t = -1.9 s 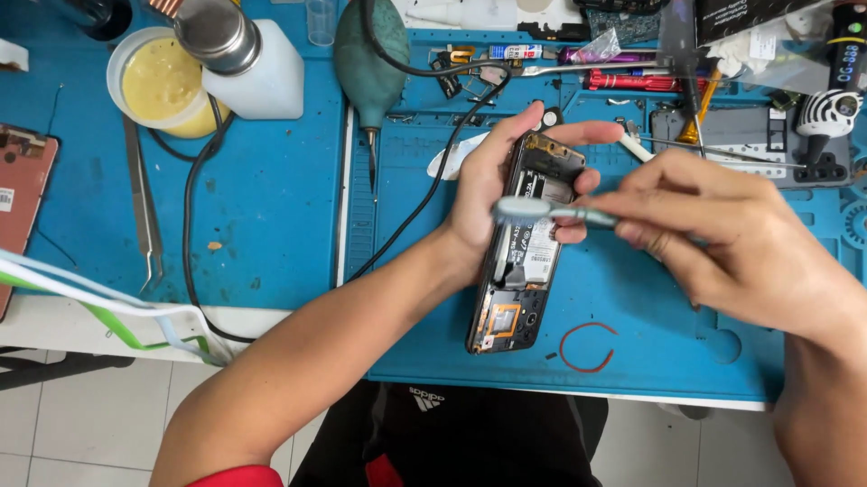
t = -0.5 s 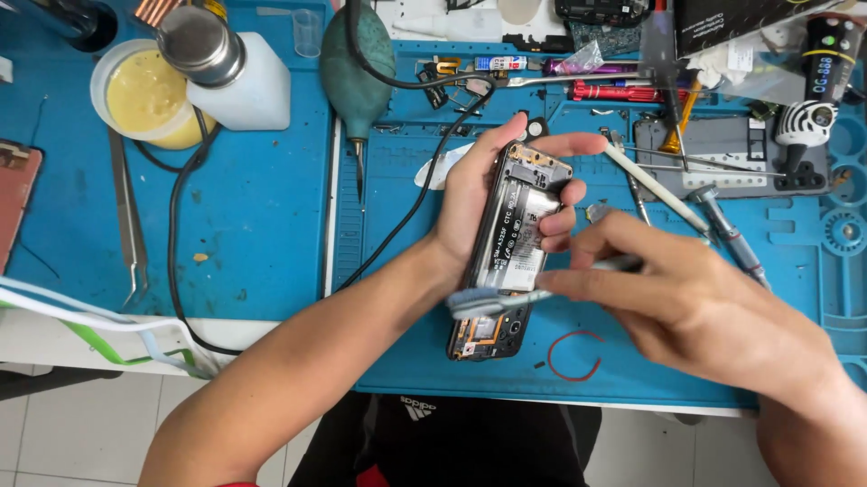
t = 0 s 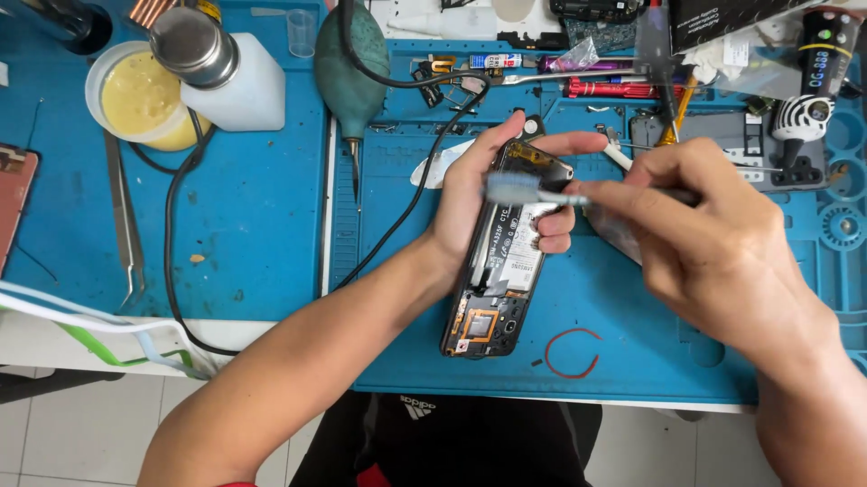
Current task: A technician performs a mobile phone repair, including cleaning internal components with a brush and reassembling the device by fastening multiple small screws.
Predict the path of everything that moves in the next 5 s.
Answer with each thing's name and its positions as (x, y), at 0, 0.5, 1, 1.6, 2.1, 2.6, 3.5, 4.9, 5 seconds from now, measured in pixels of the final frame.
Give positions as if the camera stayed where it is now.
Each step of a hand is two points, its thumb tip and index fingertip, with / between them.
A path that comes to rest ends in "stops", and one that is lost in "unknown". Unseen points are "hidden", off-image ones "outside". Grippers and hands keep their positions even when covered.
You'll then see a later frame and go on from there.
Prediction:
black smartphone with back cover removed: (505, 249) (513, 256) (515, 258) (518, 254) (517, 258) (513, 263) (530, 319) (559, 288) (557, 283)
light blue toothbrush: (587, 199) (652, 147) (612, 197) (720, 157) (700, 135) stops
white-handled craft knife: (620, 158) (620, 158) (620, 158) (620, 158) (647, 168) (763, 192) (735, 227) (798, 198) (796, 203)
left hand: (523, 115)/(607, 141) (534, 116)/(629, 153) (527, 112)/(644, 135) (520, 117)/(627, 126) (515, 114)/(614, 118) (519, 121)/(619, 135) (533, 171)/(626, 229) (601, 219)/(611, 219) (599, 217)/(606, 215)
right hand: (614, 212)/(588, 185) (691, 156)/(665, 137) (666, 197)/(619, 187) (711, 175)/(709, 147) (662, 200)/(658, 171) (718, 216)/(782, 184) (618, 229)/(619, 204) (648, 203)/(707, 191) (645, 202)/(708, 191)

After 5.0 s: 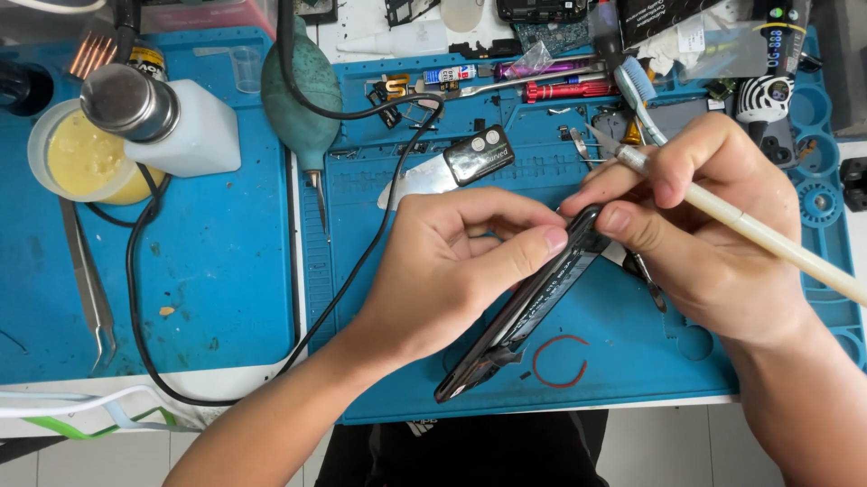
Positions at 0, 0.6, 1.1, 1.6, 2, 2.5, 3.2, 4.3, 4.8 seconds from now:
black smartphone with back cover removed: (526, 303) (521, 295) (520, 304) (515, 305) (515, 303) (525, 323) (523, 320) (530, 270) (533, 285)
white-handled craft knife: (738, 221) (715, 239) (722, 242) (702, 244) (681, 229) (698, 228) (661, 217) (704, 235) (719, 240)
left hand: (557, 236)/(566, 231) (505, 190)/(500, 211) (546, 230)/(556, 227) (544, 238)/(545, 246) (520, 214)/(503, 239) (553, 264)/(564, 237) (544, 209)/(554, 238) (583, 290)/(501, 126) (585, 301)/(523, 140)
right hand: (606, 211)/(665, 196) (589, 199)/(649, 196) (600, 211)/(659, 199) (593, 211)/(655, 197) (590, 203)/(648, 190) (607, 219)/(666, 200) (597, 225)/(649, 185) (583, 256)/(645, 195) (619, 171)/(675, 188)

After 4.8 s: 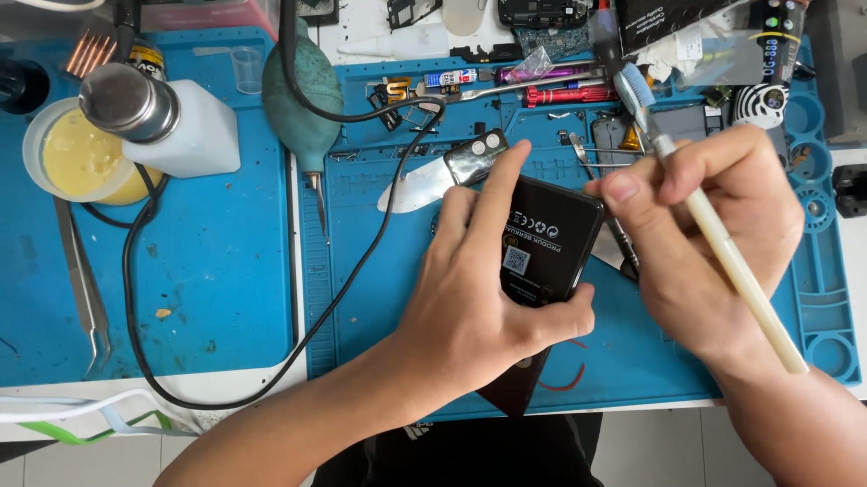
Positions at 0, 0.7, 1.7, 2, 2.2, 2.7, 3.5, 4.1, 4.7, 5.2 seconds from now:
black smartphone with back cover removed: (534, 287) (520, 306) (528, 288) (526, 289) (524, 290) (523, 292) (526, 302) (505, 318) (500, 319) (515, 322)
white-handled craft knife: (718, 243) (635, 209) (561, 161) stops
left hand: (585, 303)/(523, 143) (590, 289)/(527, 141) (598, 302)/(491, 125) (589, 306)/(501, 128) (605, 306)/(505, 134) (603, 300)/(516, 140) (599, 322)/(550, 145) (583, 341)/(563, 163) (589, 327)/(554, 162) (589, 334)/(580, 167)
right hand: (618, 175)/(673, 191) (686, 195)/(610, 147) (558, 265)/(601, 304) (560, 261)/(612, 300) (559, 253)/(620, 294) (574, 222)/(569, 295) (658, 164)/(627, 225) (610, 271)/(603, 268) (609, 254)/(586, 263) (604, 268)/(629, 233)

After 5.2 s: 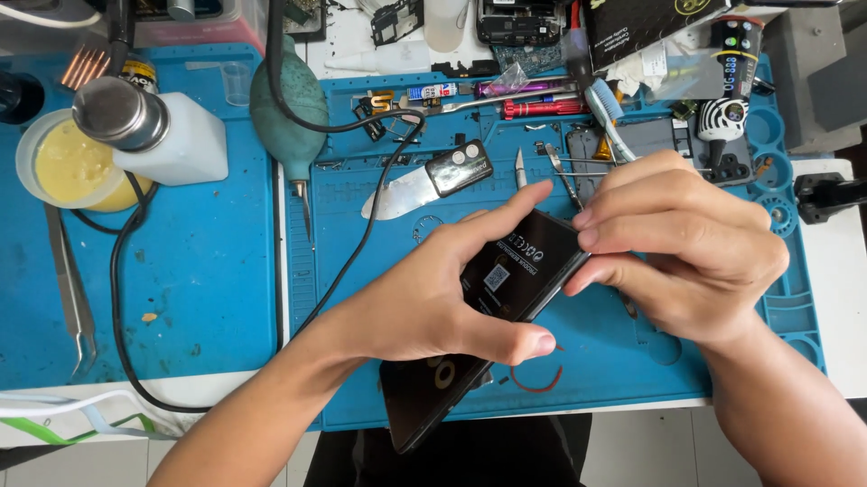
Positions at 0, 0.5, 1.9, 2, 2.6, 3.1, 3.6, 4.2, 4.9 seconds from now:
black smartphone with back cover removed: (485, 325) (456, 331) (533, 264) (535, 264) (613, 200) (606, 200) (550, 190) (560, 271) (546, 278)
left hand: (545, 334)/(548, 178) (543, 307)/(579, 210) (529, 248)/(503, 224) (530, 247)/(508, 222) (385, 116)/(431, 133) (503, 219)/(482, 204) (486, 203)/(515, 183) (534, 267)/(506, 206) (517, 266)/(496, 238)
right hand: (569, 273)/(591, 240) (562, 274)/(520, 265) (533, 260)/(547, 236) (540, 247)/(547, 249) (601, 149)/(605, 216) (577, 185)/(580, 231) (603, 159)/(607, 215) (521, 225)/(544, 282) (558, 283)/(493, 287)

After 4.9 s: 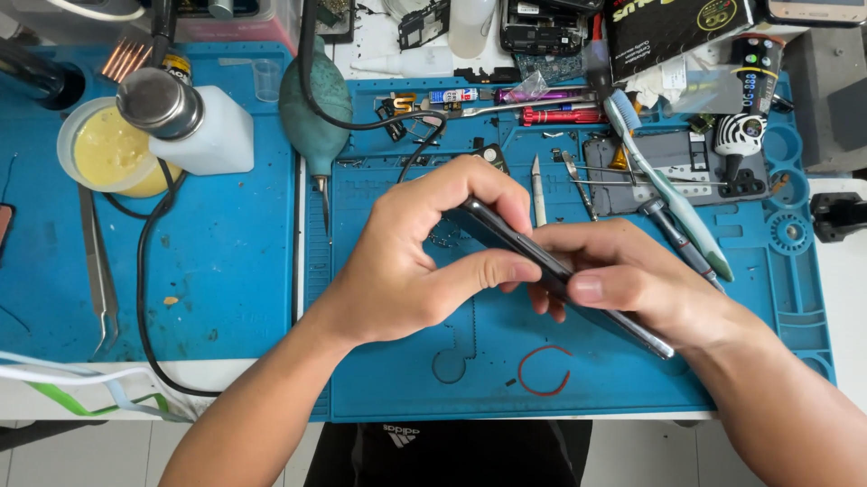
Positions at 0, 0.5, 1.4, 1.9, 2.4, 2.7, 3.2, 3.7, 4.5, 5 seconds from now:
black smartphone with back cover removed: (562, 277) (568, 286) (571, 277) (609, 219) (644, 203) (629, 207) (639, 181) (616, 207) (575, 227) (557, 219)
left hand: (535, 263)/(517, 235) (552, 291)/(530, 261) (523, 252)/(501, 206) (567, 279)/(550, 148) (592, 308)/(616, 298) (590, 303)/(606, 303) (591, 279)/(562, 292) (562, 251)/(551, 197) (540, 241)/(544, 251) (505, 206)/(472, 90)
right hand: (575, 283)/(507, 286) (578, 302)/(504, 258) (593, 283)/(514, 283) (650, 169)/(543, 190) (699, 161)/(568, 181) (678, 167)/(553, 186) (683, 174)/(586, 162) (715, 173)/(560, 217) (689, 195)/(537, 259) (674, 184)/(514, 239)

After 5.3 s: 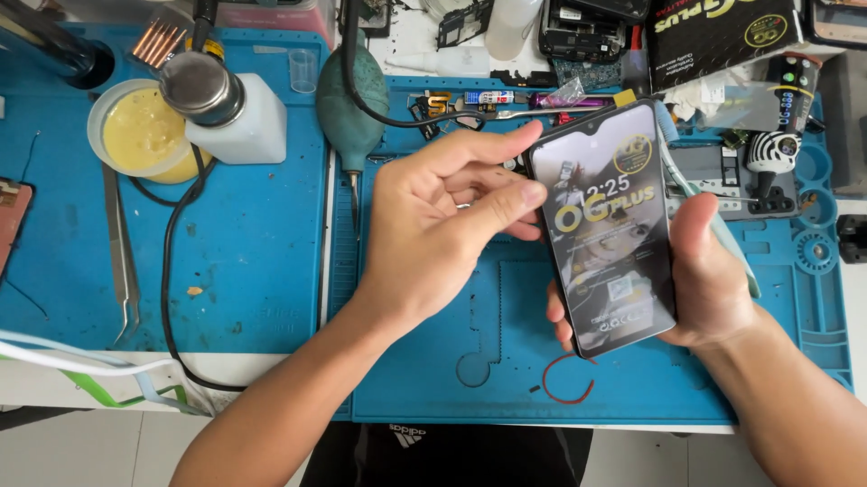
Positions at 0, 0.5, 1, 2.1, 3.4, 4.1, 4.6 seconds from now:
black smartphone with back cover removed: (603, 229) (618, 200) (602, 220) (604, 234) (608, 205) (651, 224) (712, 202)
left hand: (539, 194)/(538, 135) (537, 188)/(540, 153) (532, 187)/(524, 162) (446, 160)/(452, 174) (522, 174)/(488, 95) (338, 355)/(402, 315) (565, 359)/(561, 367)
right hand: (708, 207)/(546, 236) (720, 209)/(550, 216) (674, 260)/(548, 272) (739, 209)/(551, 255) (693, 208)/(565, 209) (688, 299)/(604, 230) (749, 175)/(677, 172)

